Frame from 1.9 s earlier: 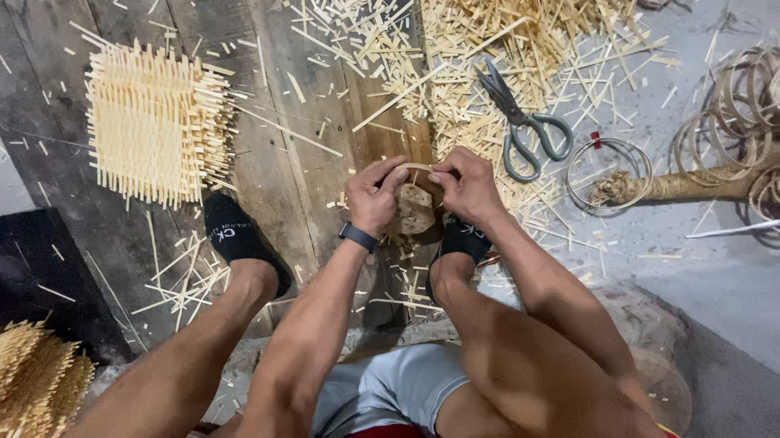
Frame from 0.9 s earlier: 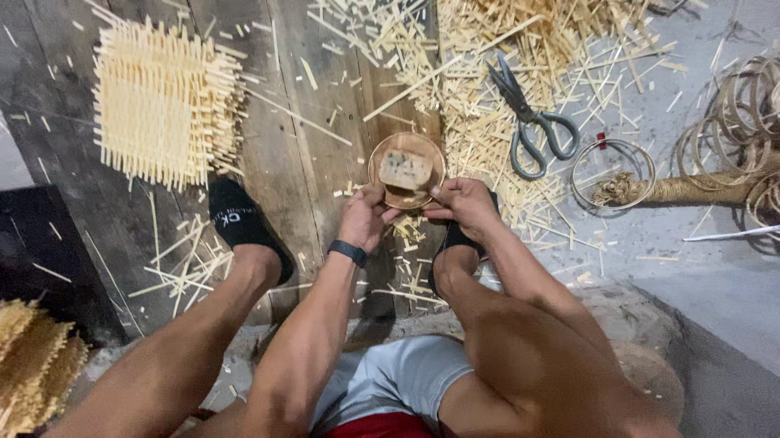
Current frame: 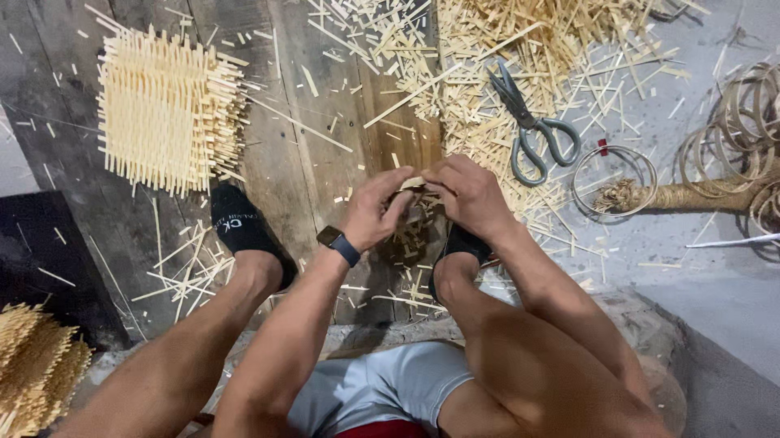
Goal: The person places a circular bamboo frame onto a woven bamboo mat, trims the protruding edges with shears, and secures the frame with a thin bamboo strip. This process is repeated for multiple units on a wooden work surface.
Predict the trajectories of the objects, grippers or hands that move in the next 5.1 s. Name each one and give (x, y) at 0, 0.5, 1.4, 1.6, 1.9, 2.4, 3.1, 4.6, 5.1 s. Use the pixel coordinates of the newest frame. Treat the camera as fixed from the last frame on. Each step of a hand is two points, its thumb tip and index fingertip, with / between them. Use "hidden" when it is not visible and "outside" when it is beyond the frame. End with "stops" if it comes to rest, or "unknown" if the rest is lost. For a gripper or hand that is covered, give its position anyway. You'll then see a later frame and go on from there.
round wooden mold with block handle: (412, 209) (410, 206) (415, 178) (409, 174) (413, 191) (446, 195) (443, 183) (383, 159) (383, 159)
small round woven bamboo tray: (412, 189) (408, 182) (409, 169) (403, 163) (385, 170) (363, 159) hidden hidden hidden
left hand: (404, 196)/(408, 172) (399, 184)/(400, 163) (408, 156)/(409, 149) (394, 142)/(396, 140) (372, 132)/(373, 133) (324, 134)/(340, 145) (376, 128)/(381, 135) (141, 112)/(136, 106) (165, 140)/(146, 141)
right hand: (433, 185)/(425, 173) (427, 180)/(427, 157) (401, 190)/(412, 195) (395, 188)/(406, 190) (415, 196)/(414, 197) (457, 200)/(439, 197) (457, 186)/(436, 178) (431, 178)/(421, 187) (433, 179)/(421, 183)

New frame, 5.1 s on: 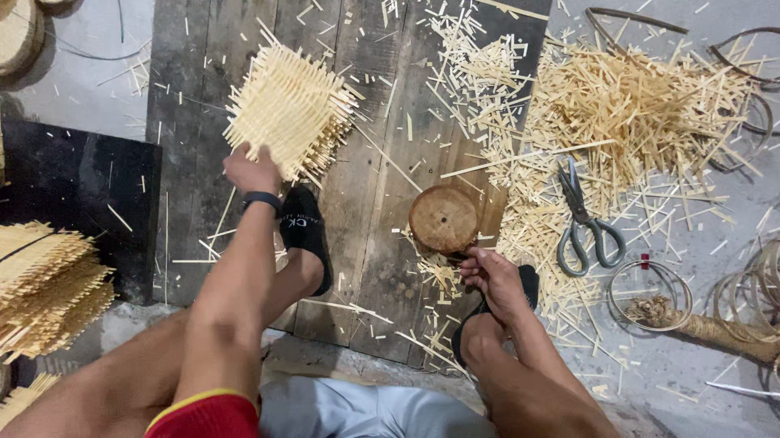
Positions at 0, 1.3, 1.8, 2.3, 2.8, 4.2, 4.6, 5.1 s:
woven bamboo mat: (288, 112) (337, 128) (446, 224) (446, 228) (449, 238) stops
thin bamboo ring: (650, 296) (650, 296) (650, 296) (650, 296) (650, 296) (577, 300) (494, 299) (487, 222)
left hand: (268, 146)/(253, 141) (301, 155)/(286, 149) (407, 219)/(403, 210) (402, 224)/(393, 212) (357, 214)/(337, 190) (579, 277)/(577, 286) (499, 220)/(480, 281) (430, 190)/(447, 222)
right hand: (482, 252)/(468, 252) (499, 243)/(481, 239) (471, 237)/(486, 225) (468, 239)/(476, 236) (584, 292)/(602, 290) (643, 347)/(658, 318) (477, 298)/(499, 283) (519, 236)/(511, 224)

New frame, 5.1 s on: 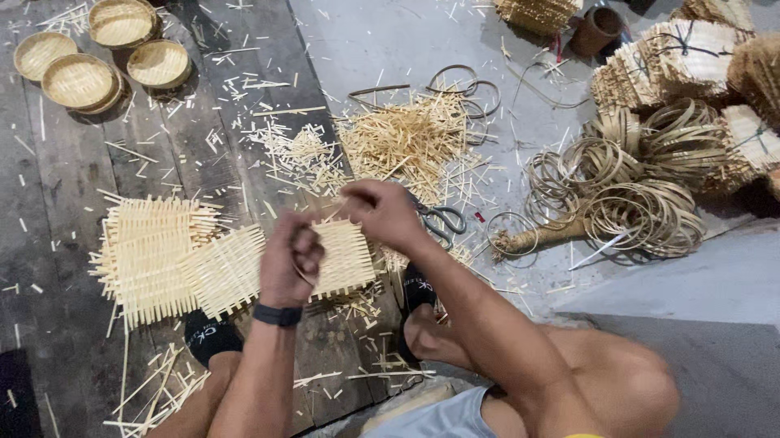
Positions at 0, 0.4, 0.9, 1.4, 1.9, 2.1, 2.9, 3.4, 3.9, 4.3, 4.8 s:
thin bamboo ring: (347, 231) (329, 230) (338, 234) (340, 259) (347, 269) (336, 257) (330, 262) (335, 262) (337, 263) (342, 262) (346, 269)
left hand: (278, 211)/(303, 227) (278, 206)/(282, 225) (284, 205)/(287, 221) (294, 220)/(300, 235) (300, 222)/(306, 237) (293, 232)/(295, 237) (297, 254)/(292, 253) (299, 254)/(294, 254) (300, 254)/(297, 252) (321, 236)/(318, 226) (329, 226)/(328, 224)
right hand: (345, 207)/(343, 208) (359, 190)/(350, 216) (352, 191)/(357, 217) (352, 211)/(349, 229) (348, 220)/(358, 237) (358, 233)/(359, 233) (354, 242)/(355, 238) (355, 242)/(357, 240) (355, 240)/(357, 238) (342, 269)/(347, 278) (331, 278)/(333, 290)

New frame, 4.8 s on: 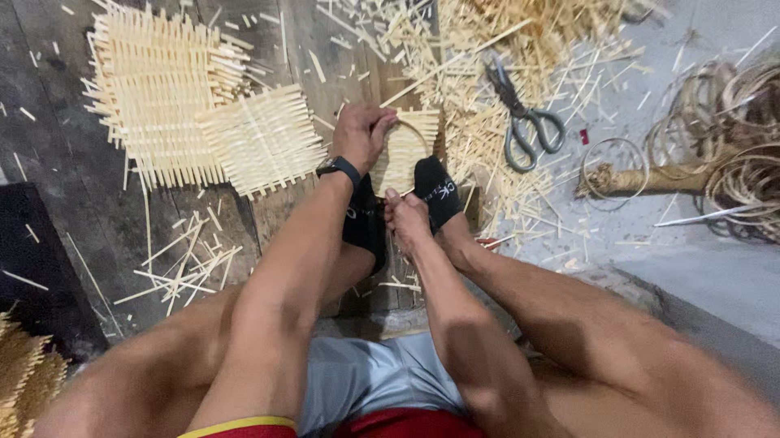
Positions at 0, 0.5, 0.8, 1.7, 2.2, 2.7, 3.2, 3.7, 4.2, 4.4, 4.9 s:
woven bamboo mat: (397, 151) (398, 152) (398, 156) (392, 159) (392, 150) (413, 158) (410, 144) (412, 127) (422, 130) stops
thin bamboo ring: (396, 159) (397, 158) (397, 160) (388, 165) (389, 150) (407, 152) (402, 148) (405, 133) (415, 136) stops
large metal shears: (519, 112) (519, 112) (519, 112) (519, 112) (519, 112) (519, 112) (514, 117) (502, 145) (482, 136) (468, 132) (472, 134)
left hand: (397, 113)/(394, 109) (392, 114)/(391, 112) (393, 109)/(389, 111) (355, 137)/(350, 135) (372, 120)/(352, 95) (408, 176)/(411, 161) (423, 165)/(421, 130) (421, 157)/(400, 107) (413, 159)/(411, 113) (404, 160)/(419, 116) (430, 161)/(434, 128)
right hand: (383, 178)/(382, 193) (382, 182)/(381, 197) (423, 140)/(425, 151) (352, 125)/(373, 125) (400, 88)/(410, 80) (550, 139)/(557, 124) (513, 146)/(532, 127) (488, 162)/(514, 149) (494, 150)/(509, 133) (483, 154)/(502, 130) (487, 146)/(502, 133)

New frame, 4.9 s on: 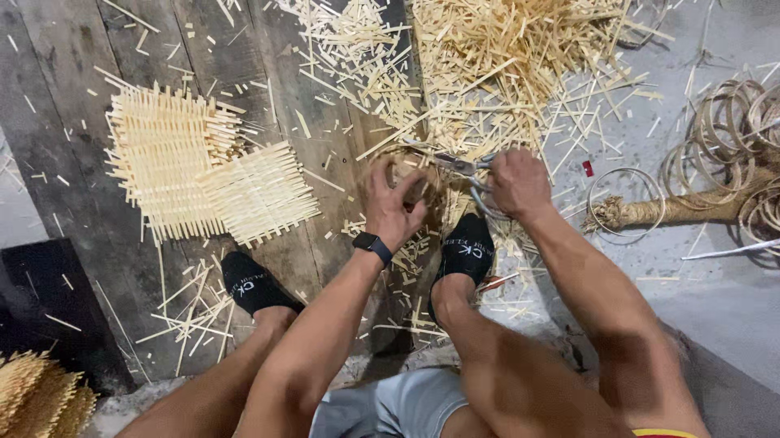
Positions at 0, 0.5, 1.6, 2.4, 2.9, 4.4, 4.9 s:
round wooden mold with block handle: (408, 179) (406, 181) (400, 181) (397, 182) (400, 187) (399, 196) (420, 199)
woven bamboo mat: (405, 181) (403, 181) (398, 181) (396, 182) (399, 188) (399, 197) (408, 188)
thin bamboo ring: (405, 181) (403, 181) (398, 181) (396, 182) (399, 188) (399, 197) (408, 188)
large metal shears: (469, 169) (465, 167) (476, 169) (467, 167) (475, 164) (515, 134) (515, 134)
left hand: (421, 202)/(420, 171) (412, 206)/(410, 167) (395, 210)/(412, 170) (410, 213)/(405, 173) (404, 221)/(415, 183) (380, 206)/(386, 201) (404, 179)/(400, 163)
right hand: (486, 180)/(502, 166) (483, 183)/(503, 165) (493, 180)/(509, 168) (483, 182)/(504, 169) (489, 181)/(505, 175) (425, 207)/(430, 214) (410, 210)/(423, 195)

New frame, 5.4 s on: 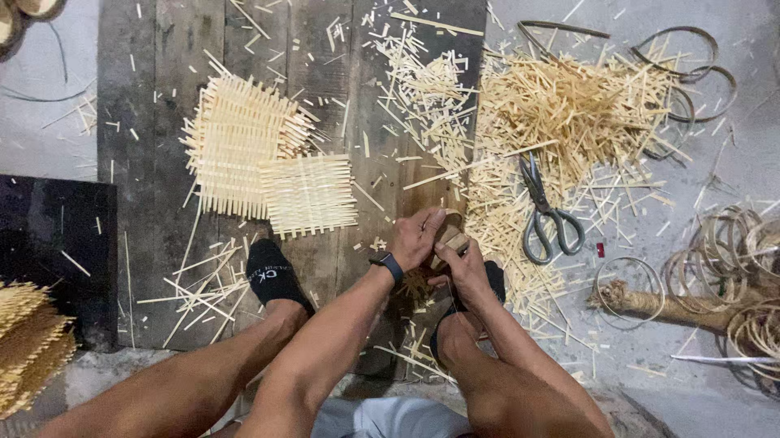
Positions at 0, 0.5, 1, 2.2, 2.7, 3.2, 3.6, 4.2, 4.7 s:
woven bamboo mat: (440, 231) (406, 222) hidden hidden hidden hidden hidden hidden hidden
woven bamboo mat: (308, 195) (308, 195) (308, 195) (397, 205) (425, 234) (426, 243) stops
thin bamboo ring: (440, 231) (406, 222) hidden hidden hidden hidden hidden hidden hidden
thin bamboo ring: (630, 290) (630, 290) (630, 290) (630, 290) (630, 290) (630, 290) (638, 301) (524, 347) (464, 394)
left hand: (441, 214)/(438, 209) (401, 183)/(401, 188) (358, 122)/(370, 137) (354, 209)/(346, 197) (391, 226)/(380, 218) (365, 225)/(344, 210) (346, 208)/(327, 194) (473, 252)/(492, 255) (431, 221)/(432, 286)
right hand: (441, 245)/(450, 238) (477, 254)/(459, 241) (469, 254)/(454, 246) (480, 221)/(461, 219) (450, 240)/(456, 232) (555, 260)/(569, 259) (617, 318)/(622, 314) (545, 325)/(576, 277) (453, 307)/(448, 292)

